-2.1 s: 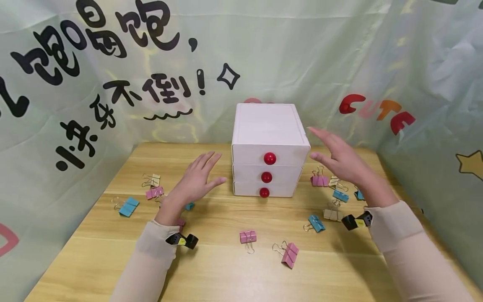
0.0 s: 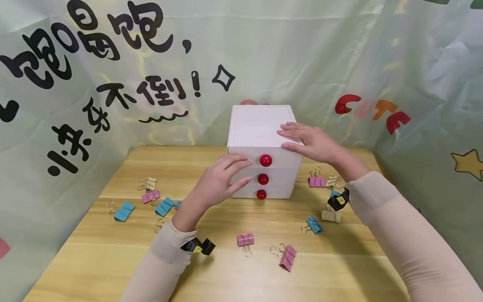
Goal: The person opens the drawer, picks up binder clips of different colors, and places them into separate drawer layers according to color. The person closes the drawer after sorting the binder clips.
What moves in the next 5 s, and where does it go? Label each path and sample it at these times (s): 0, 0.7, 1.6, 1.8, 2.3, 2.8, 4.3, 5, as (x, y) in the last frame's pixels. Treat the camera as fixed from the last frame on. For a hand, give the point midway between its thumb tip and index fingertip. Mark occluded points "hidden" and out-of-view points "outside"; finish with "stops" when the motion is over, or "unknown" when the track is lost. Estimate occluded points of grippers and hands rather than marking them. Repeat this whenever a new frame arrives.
white top drawer with red knob: (266, 158) (266, 158) (265, 158) (265, 158) (267, 163) (268, 171) stops
left hand: (256, 172) (272, 169) (271, 160) (271, 160) (272, 169) (274, 181) (220, 185) (186, 169)

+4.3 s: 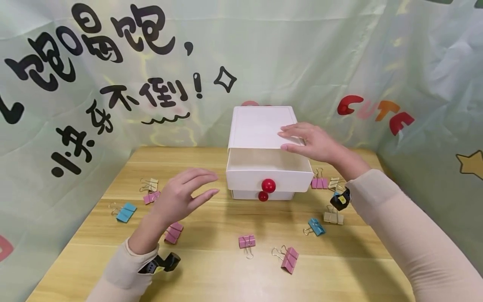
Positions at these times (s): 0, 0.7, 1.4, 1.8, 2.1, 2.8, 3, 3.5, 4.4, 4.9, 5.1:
pink binder clip: (150, 198) (150, 198) (150, 198) (150, 198) (150, 198) (150, 198) (150, 198) (159, 196) (158, 197) (160, 192) (162, 188)
left hand: (221, 187) (187, 170) (171, 180) (159, 183) (157, 187) (154, 189) (155, 189) (156, 193) (156, 190) (157, 187) (159, 183)

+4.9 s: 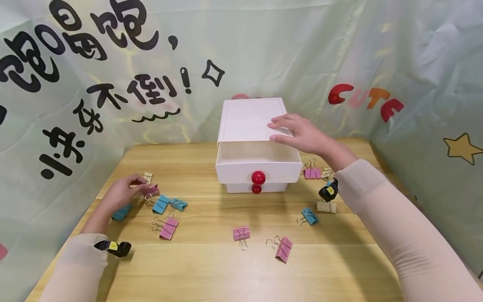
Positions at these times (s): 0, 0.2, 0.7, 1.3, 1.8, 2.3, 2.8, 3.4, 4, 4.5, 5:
pink binder clip: (151, 190) (151, 186) (160, 175) (170, 166) (183, 158) (202, 151) (225, 151) (231, 160) stops
left hand: (149, 185) (151, 181) (160, 170) (169, 161) (182, 151) (202, 145) (227, 144) (242, 159) (230, 155) (214, 161) (193, 171)

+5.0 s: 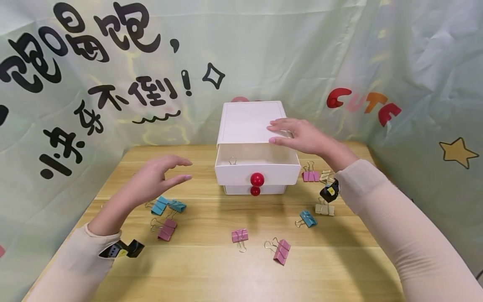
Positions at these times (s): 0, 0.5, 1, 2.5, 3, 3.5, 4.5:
pink binder clip: (168, 229) (168, 229) (168, 229) (167, 232) (170, 228) (171, 216) (187, 185)
left hand: (193, 172) (180, 188) (176, 207) (175, 232) (177, 229) (179, 217) (194, 187)

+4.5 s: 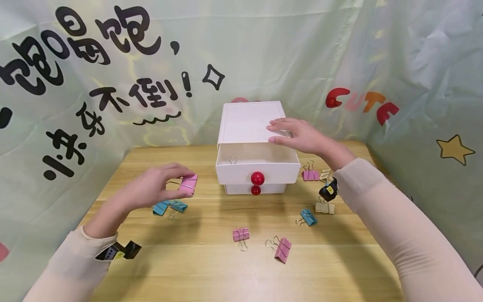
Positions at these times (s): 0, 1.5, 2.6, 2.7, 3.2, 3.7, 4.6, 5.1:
pink binder clip: (188, 185) (235, 143) (269, 161) stops
left hand: (195, 187) (242, 144) (258, 160) (258, 159) (256, 163) (250, 179) (246, 206) (249, 223)

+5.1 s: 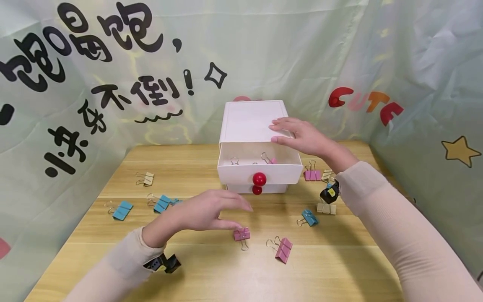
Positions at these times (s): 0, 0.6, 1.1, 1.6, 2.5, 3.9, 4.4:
pink binder clip: (241, 235) (241, 235) (240, 238) (243, 241) (243, 243) (250, 218) (250, 200)
left hand: (251, 223) (254, 241) (252, 247) (253, 247) (252, 247) (259, 222) (259, 204)

